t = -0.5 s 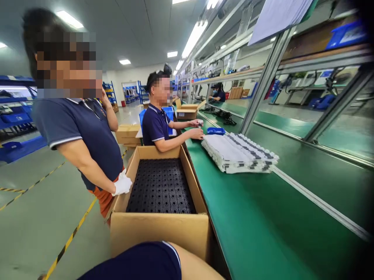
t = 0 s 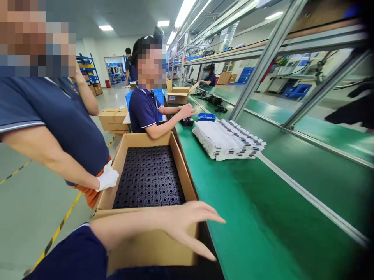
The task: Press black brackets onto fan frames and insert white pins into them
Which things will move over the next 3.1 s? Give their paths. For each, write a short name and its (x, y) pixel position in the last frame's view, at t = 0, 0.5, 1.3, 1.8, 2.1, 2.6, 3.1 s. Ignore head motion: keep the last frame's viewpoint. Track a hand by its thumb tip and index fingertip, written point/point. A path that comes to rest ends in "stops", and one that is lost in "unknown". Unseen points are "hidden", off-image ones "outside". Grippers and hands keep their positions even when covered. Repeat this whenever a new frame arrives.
left hand: (220, 269)/(229, 221) outside unknown

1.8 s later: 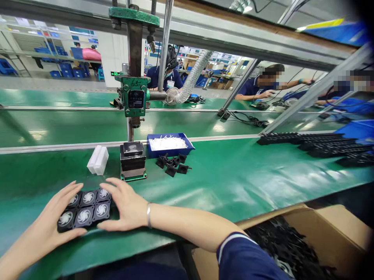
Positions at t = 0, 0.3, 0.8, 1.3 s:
black fan frame with white blades: (102, 210) (101, 212) (116, 222) (139, 218)
black plastic bracket: hidden (178, 171) (156, 192) (150, 203)
left hand: (80, 218)/(80, 188) (106, 221)/(104, 198) (119, 228)/(120, 213) (143, 226)/(135, 202)
right hand: (97, 229)/(101, 183) (171, 169)/(179, 162) (159, 195)/(157, 196) (152, 204)/(148, 201)

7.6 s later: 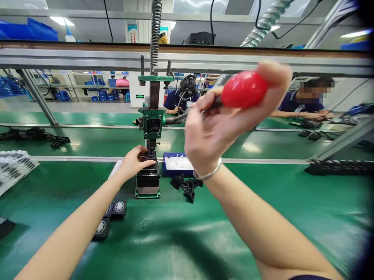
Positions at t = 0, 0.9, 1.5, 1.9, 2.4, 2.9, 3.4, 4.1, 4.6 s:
black fan frame with white blades: (148, 160) (177, 217) (258, 198) (272, 198) stops
black fan frame with white blades: (119, 208) (119, 208) (131, 217) (153, 229) (156, 234) (149, 236) (147, 237) (141, 174) (147, 160)
black plastic bracket: (151, 155) (180, 213) (258, 194) (276, 193) stops
black plastic bracket: hidden hidden hidden (190, 200) (178, 221) (155, 232) (155, 235) (145, 170) (149, 156)
press lever with red knob: (215, 102) (180, 94) (180, 94) (180, 94) (180, 94) (180, 94) (180, 94) (180, 94) (181, 89)
left hand: (155, 162)/(148, 154) (175, 222)/(170, 203) (133, 220)/(133, 212) (157, 238)/(159, 223) (161, 247)/(156, 215) (161, 247)/(156, 216) (160, 246)/(157, 216) (149, 182)/(144, 168) (155, 162)/(150, 155)
right hand: (190, 100)/(253, 48) (172, 217)/(181, 206) (245, 190)/(256, 182) (188, 204)/(187, 201) (176, 221)/(177, 218) (155, 239)/(155, 230) (155, 240)/(156, 233) (184, 138)/(187, 127) unknown

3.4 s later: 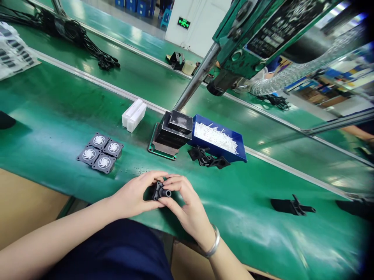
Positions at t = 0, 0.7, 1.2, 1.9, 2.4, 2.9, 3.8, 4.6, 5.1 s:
black fan frame with white blades: (153, 191) (181, 124) (189, 107) (198, 119) (229, 186) (291, 200) (332, 213) stops
black fan frame with white blades: (105, 163) (105, 163) (105, 163) (105, 163) (105, 163) (105, 163) (105, 163) (111, 174) (160, 189)
black plastic bracket: (162, 192) (185, 121) (193, 102) (201, 114) (231, 180) (302, 196) (345, 214) stops
black plastic bracket: hidden hidden hidden hidden hidden hidden (244, 166) (182, 185) (181, 184)
left hand: (164, 203)/(170, 176) (187, 139)/(186, 116) (201, 113)/(195, 99) (205, 129)/(199, 112) (206, 195)/(216, 179) (200, 201)/(209, 194) (174, 191)/(190, 178) (118, 179)/(127, 160) (163, 202)/(166, 170)

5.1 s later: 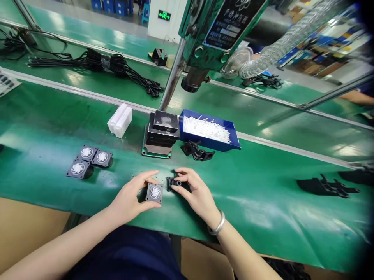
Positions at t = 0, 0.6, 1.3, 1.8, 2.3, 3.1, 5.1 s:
black fan frame with white blades: (154, 193) (147, 192) (152, 187) (167, 107) (167, 110) (256, 171) hidden
black plastic bracket: (175, 184) (156, 192) (158, 182) (174, 102) (174, 103) (257, 164) hidden
left hand: (159, 204)/(157, 173) (159, 203)/(156, 173) (160, 195)/(160, 171) (181, 115)/(173, 101) (181, 115)/(173, 101) (210, 190)/(217, 172) unknown
right hand: (174, 186)/(176, 183) (153, 198)/(156, 191) (173, 180)/(174, 162) unknown

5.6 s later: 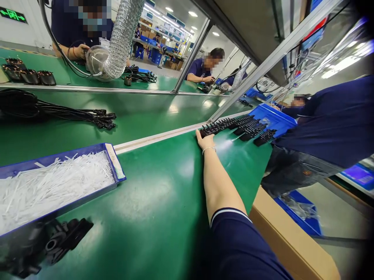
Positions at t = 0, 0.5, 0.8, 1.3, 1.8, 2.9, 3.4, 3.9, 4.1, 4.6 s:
black plastic bracket: hidden hidden (73, 239) outside outside hidden hidden hidden hidden hidden
right hand: (196, 131)/(211, 134) (181, 149)/(191, 148) (81, 249)/(86, 217) outside outside unknown

